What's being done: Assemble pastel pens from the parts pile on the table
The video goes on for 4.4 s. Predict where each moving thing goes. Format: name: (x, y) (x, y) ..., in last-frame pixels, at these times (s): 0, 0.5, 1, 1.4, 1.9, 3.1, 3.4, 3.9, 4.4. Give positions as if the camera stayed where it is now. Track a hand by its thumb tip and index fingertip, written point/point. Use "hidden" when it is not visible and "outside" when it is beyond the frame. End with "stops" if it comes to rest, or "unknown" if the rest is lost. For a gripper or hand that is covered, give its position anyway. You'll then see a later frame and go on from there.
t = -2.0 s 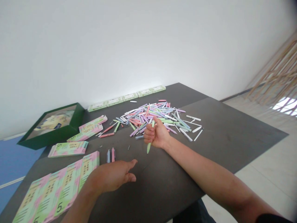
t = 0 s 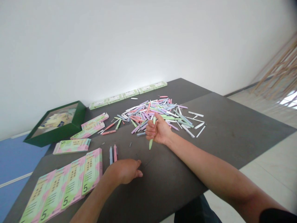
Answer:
pastel green pen: (152, 133) (149, 136) (147, 138) (137, 150) (128, 154) (117, 154) (114, 154) stops
blue pen barrel tube: (142, 134) (142, 134) (142, 134) (142, 134) (142, 134) (142, 134) (142, 134) (142, 134) (136, 150)
left hand: (140, 174)/(140, 166) (137, 173)/(137, 164) (118, 197)/(122, 179) (112, 214)/(118, 192) (111, 218)/(119, 199) (114, 217)/(121, 208) (119, 183)/(118, 164) (122, 175)/(120, 155) (132, 160)/(127, 136)
right hand: (155, 114)/(156, 127) (147, 125)/(145, 127) (145, 120)/(147, 132) (134, 129)/(137, 140) (120, 146)/(122, 150) (102, 161)/(110, 148) (130, 139)/(132, 136) (149, 133)/(148, 133) (145, 147)/(142, 146)

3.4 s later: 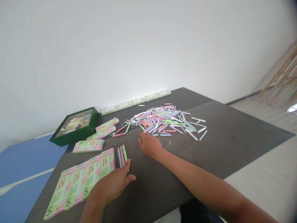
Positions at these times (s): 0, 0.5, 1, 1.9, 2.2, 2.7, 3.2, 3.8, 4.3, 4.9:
blue pen barrel tube: (155, 135) (155, 135) (147, 148) (146, 151) (146, 152) (147, 155) (146, 157) stops
blue tapered pen grip section: (165, 135) (165, 135) (165, 135) (163, 136) (163, 129) (167, 122) (166, 122) (166, 122) (167, 121) (156, 137)
left hand: (133, 176)/(130, 161) (135, 169)/(132, 153) (144, 157)/(138, 137) (146, 160)/(147, 145) (145, 161)/(147, 145) (145, 163)/(149, 149) (143, 165)/(147, 151) (144, 166)/(147, 153) (143, 167)/(146, 154) (145, 168)/(148, 155)
right hand: (140, 140)/(142, 137) (156, 136)/(155, 135) (154, 147)/(151, 146) (165, 136)/(165, 134) (164, 131)/(164, 132) (166, 121)/(166, 119) (166, 120)/(165, 119) (166, 120)/(166, 119) (166, 119)/(166, 119) (158, 139)/(154, 137)

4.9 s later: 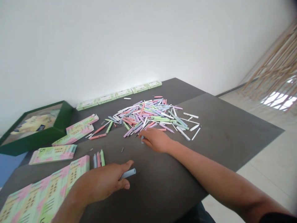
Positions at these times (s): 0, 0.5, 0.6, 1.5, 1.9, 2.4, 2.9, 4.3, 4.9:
blue pen barrel tube: (128, 173) (130, 174) (131, 175) (133, 176) (133, 176) (134, 177) (134, 178) stops
blue tapered pen grip section: (142, 139) (145, 136) (142, 139) (139, 144) stops
small blue pen clicker: (155, 142) (155, 142) (155, 142) (155, 142) (155, 142) (155, 142) (155, 142) (147, 144) (148, 145)
left hand: (125, 185)/(132, 162) (127, 185)/(134, 164) (127, 187)/(133, 165) (128, 189)/(135, 168) (128, 188)/(135, 167) (129, 189)/(135, 168) (129, 189)/(135, 169) stops
right hand: (144, 142)/(140, 139) (148, 139)/(144, 132) (144, 144)/(141, 137) (160, 146)/(160, 143) (161, 141)/(161, 141) (159, 136)/(157, 134) (157, 137)/(155, 136) (152, 143)/(152, 142) (154, 145)/(152, 143)

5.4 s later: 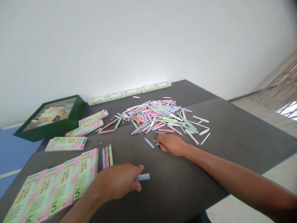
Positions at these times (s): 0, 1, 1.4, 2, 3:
blue pen barrel tube: (142, 177) (143, 180) (143, 180) (145, 180) (146, 182)
small blue pen clicker: (158, 144) (171, 135) (167, 143) (164, 145) (165, 142)
left hand: (136, 188)/(143, 170) (137, 190)/(143, 175) (137, 188)/(144, 176) (137, 190)/(143, 175) (138, 191)/(143, 179)
right hand: (161, 145)/(160, 144) (172, 137)/(169, 135) (168, 146)/(169, 145) (168, 148)/(168, 147) (167, 143)/(166, 142)

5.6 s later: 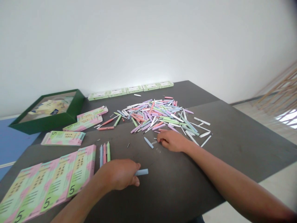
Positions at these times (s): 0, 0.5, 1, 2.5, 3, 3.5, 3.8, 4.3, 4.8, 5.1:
small blue pen clicker: (155, 142) (155, 141) (156, 140) (158, 142) (158, 143) (159, 141) stops
right hand: (163, 141)/(160, 143) (156, 142)/(155, 142) (159, 140)/(158, 139) (161, 143)/(160, 142) (160, 145)/(161, 144) (159, 141)/(159, 141) (160, 142)/(159, 141) (161, 142)/(159, 140) (164, 132)/(160, 135) (163, 130)/(161, 129)

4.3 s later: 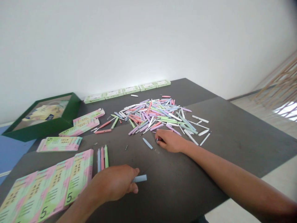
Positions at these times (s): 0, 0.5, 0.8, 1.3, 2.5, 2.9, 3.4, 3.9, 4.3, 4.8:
blue pen barrel tube: (140, 178) (141, 179) (141, 180) (142, 181) (142, 181) (142, 181) (142, 181) (142, 182) (143, 182) (136, 169)
left hand: (134, 190)/(138, 178) (133, 189)/(138, 181) (134, 191)/(139, 181) (135, 192)/(138, 185) (135, 192)/(139, 180) (135, 192)/(139, 180) (136, 193)/(138, 180) (135, 192)/(138, 181) (135, 193)/(138, 183) (131, 181)/(133, 174)
right hand: (160, 143)/(158, 141) (162, 132)/(158, 135) (161, 131)/(159, 129) (160, 135)/(159, 136) (159, 137)/(159, 137) (159, 137)/(159, 137) (158, 138)/(158, 137) (159, 139)/(158, 138) (158, 142)/(155, 142) (158, 136)/(150, 134)

